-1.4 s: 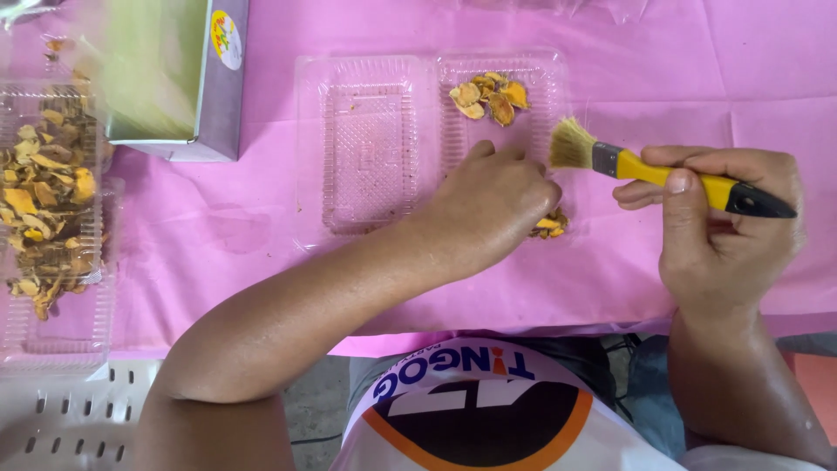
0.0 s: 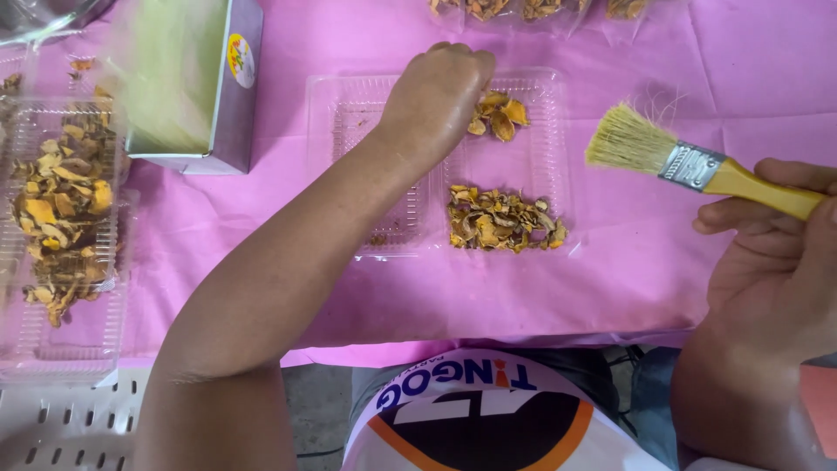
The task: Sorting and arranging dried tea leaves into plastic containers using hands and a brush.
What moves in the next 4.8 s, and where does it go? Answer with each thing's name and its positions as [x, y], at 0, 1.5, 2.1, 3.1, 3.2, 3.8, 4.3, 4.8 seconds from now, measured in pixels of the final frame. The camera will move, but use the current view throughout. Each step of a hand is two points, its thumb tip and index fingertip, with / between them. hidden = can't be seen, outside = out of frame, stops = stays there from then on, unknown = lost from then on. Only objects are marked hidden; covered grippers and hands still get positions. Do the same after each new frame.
yellow-handled paintbrush: [745, 183] [742, 200] [706, 252] [708, 217] [715, 222] [727, 222] [719, 225] [715, 229]
broad pale orange dried slice: hidden hidden [526, 190] [472, 121] [471, 119] hidden hidden hidden
left hand: [439, 103]/[463, 104] [459, 228]/[462, 250] [515, 199]/[523, 190] [457, 111]/[453, 130] [436, 103]/[451, 111] [445, 118]/[458, 131] [470, 218]/[491, 232] [465, 240]/[465, 262]
right hand: [836, 199]/[784, 188] [819, 225]/[764, 194] [759, 287]/[698, 235] [792, 208]/[769, 205] [799, 217]/[773, 211] [815, 221]/[784, 215] [806, 225]/[771, 223] [796, 230]/[758, 221]

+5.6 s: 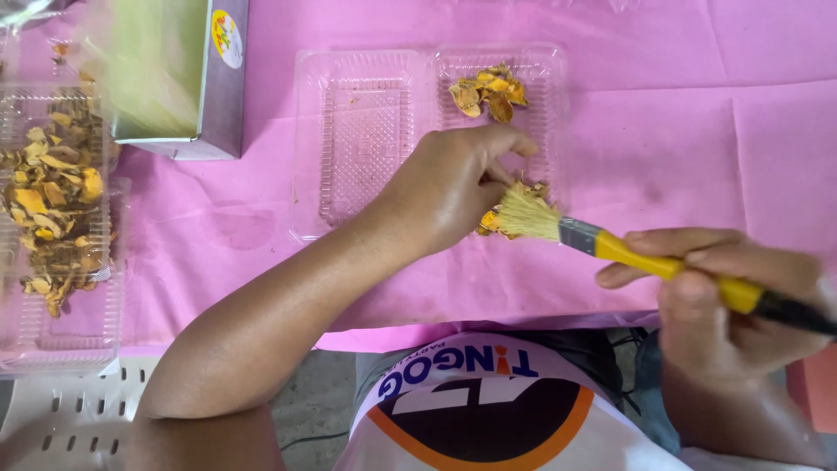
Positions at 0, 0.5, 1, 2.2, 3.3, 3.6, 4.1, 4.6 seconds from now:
yellow-handled paintbrush: [641, 256] [748, 190] [713, 184] [774, 190] [761, 196] [749, 200] [718, 209] [725, 164]
open clear plastic clamshell container: [429, 141] [429, 141] [429, 141] [429, 141] [417, 135] [415, 129] [422, 139] [422, 139]
orange dried slice: hidden hidden hidden hidden hidden hidden [503, 182] [516, 169]
left hand: [506, 192]/[536, 153] [471, 178]/[547, 138] [496, 161]/[532, 150] [478, 116]/[467, 105] [453, 200]/[453, 223] [470, 226]/[466, 221] [503, 177]/[521, 143] [505, 160]/[523, 100]
right hand: [711, 269]/[673, 261] outside/[794, 203] [828, 163]/[783, 178] outside/[806, 194] outside/[783, 201] [833, 209]/[778, 200] [810, 215]/[769, 209] [796, 198]/[790, 176]

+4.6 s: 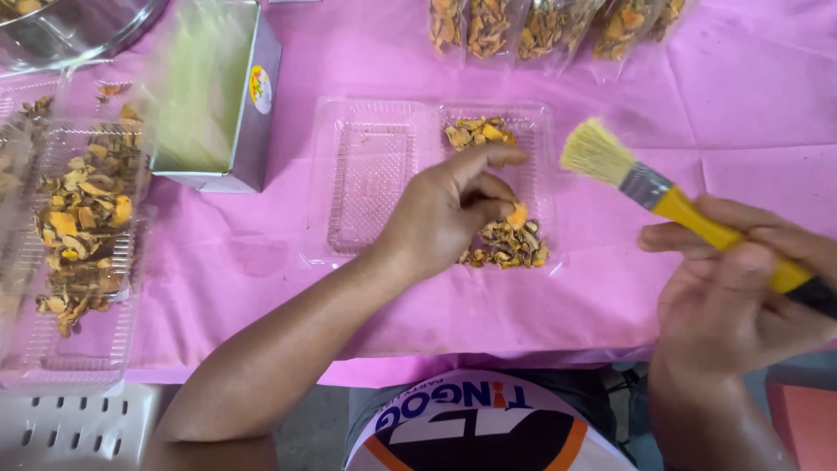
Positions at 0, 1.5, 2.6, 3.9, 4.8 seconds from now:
yellow-handled paintbrush: [693, 218] [721, 247] [707, 252] [688, 235] [707, 261]
orange dried slice: [517, 215] [483, 125] [483, 125] hidden hidden
left hand: [507, 207]/[523, 157] [465, 220]/[465, 225] [439, 224]/[451, 239] [492, 195]/[525, 134] [494, 232]/[496, 247]
right hand: [751, 249]/[747, 230] [793, 258]/[741, 247] [787, 263]/[748, 249] [757, 238]/[741, 235] [787, 269]/[748, 264]

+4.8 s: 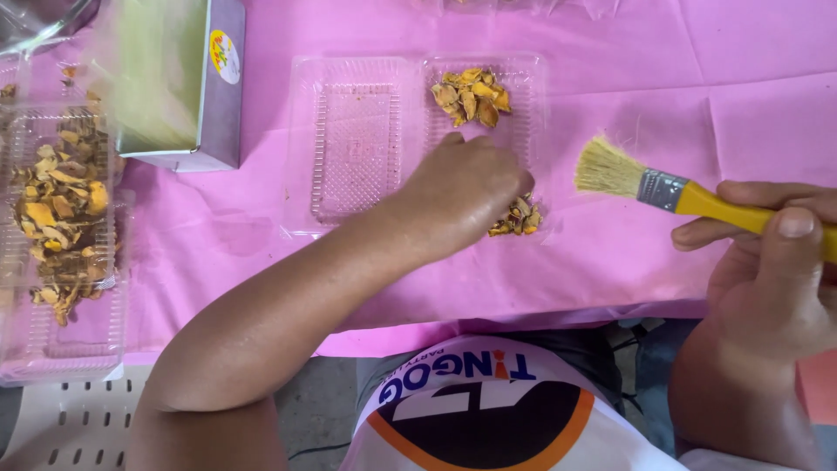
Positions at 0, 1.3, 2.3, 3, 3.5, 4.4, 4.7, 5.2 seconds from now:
yellow-handled paintbrush: [717, 208] [635, 215] [731, 202] [731, 207] [733, 211] [605, 175] [631, 162] [658, 155]
left hand: [487, 194]/[490, 210] [486, 194]/[501, 184] [461, 101]/[472, 93] [494, 230]/[510, 243] [492, 233]/[507, 236] [486, 155]/[503, 141] [497, 158]/[508, 143] [501, 163]/[511, 145]
right hand: [806, 210]/[763, 208] [696, 199]/[702, 193] [810, 204]/[760, 198] [812, 211]/[769, 204] [817, 217]/[764, 209] [655, 165]/[658, 159] [680, 149]/[691, 148] [723, 151]/[729, 147]

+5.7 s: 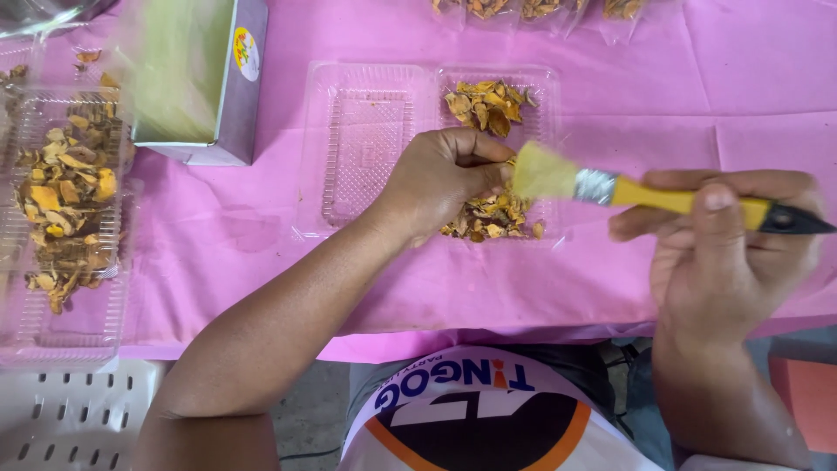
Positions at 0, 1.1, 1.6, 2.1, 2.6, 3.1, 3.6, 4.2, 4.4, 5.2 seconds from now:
yellow-handled paintbrush: [654, 196] [720, 187] [729, 201] [718, 211] [715, 212] [639, 235] [648, 221] [698, 218] [673, 215] [643, 209]
small yellow dried slice: [511, 164] [495, 92] hidden hidden hidden hidden hidden hidden hidden hidden
left hand: [510, 175]/[515, 162] [484, 90]/[495, 89] [456, 113]/[463, 122] [497, 222]/[489, 233] [482, 214]/[490, 223] [511, 183]/[522, 186] [511, 170]/[517, 168] [459, 123]/[471, 119] [460, 182]/[478, 184] [469, 202]/[508, 204]
right hand: [726, 187]/[738, 180] [784, 177]/[784, 183] [801, 195]/[762, 200] [791, 204]/[770, 216] [787, 207]/[774, 214] [698, 230]/[708, 227] [703, 208]/[711, 209] [766, 210]/[763, 215] [719, 206]/[725, 205] [674, 204]/[683, 203]

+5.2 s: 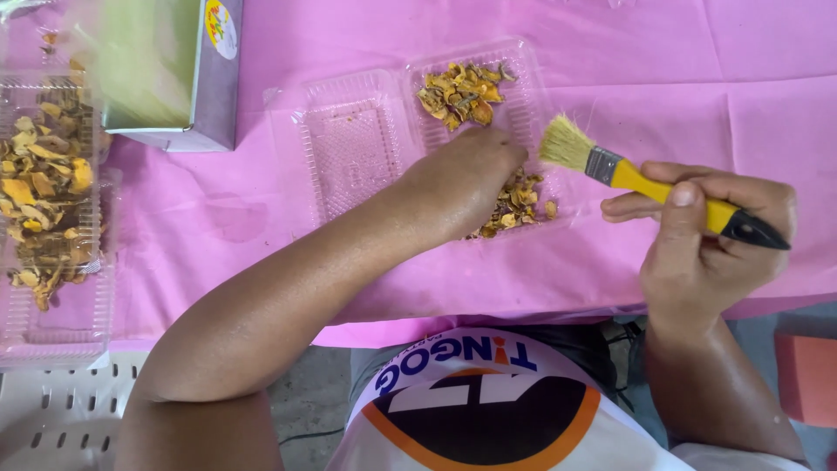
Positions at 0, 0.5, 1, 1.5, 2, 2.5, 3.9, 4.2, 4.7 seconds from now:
yellow-handled paintbrush: [647, 187] [657, 191] [665, 194] [670, 197] [668, 199] [658, 203] [665, 209] [663, 211] [650, 191]
curled tan dried slice: hidden hidden hidden hidden hidden [511, 173] [519, 146] stops
left hand: [463, 183]/[504, 185] [513, 208]/[519, 218] [533, 207]/[519, 227] [479, 208]/[485, 227] [480, 190]/[494, 207] [498, 185]/[483, 202] [516, 163]/[520, 142] [504, 163]/[511, 141] [501, 170]/[512, 146]
right hand: [681, 181]/[691, 178] [699, 186]/[707, 182] [712, 193]/[717, 190] [719, 196]/[721, 193] [715, 197]/[713, 197] [709, 202]/[715, 200] [716, 217]/[716, 206] [729, 205]/[723, 200] [715, 182]/[708, 178]

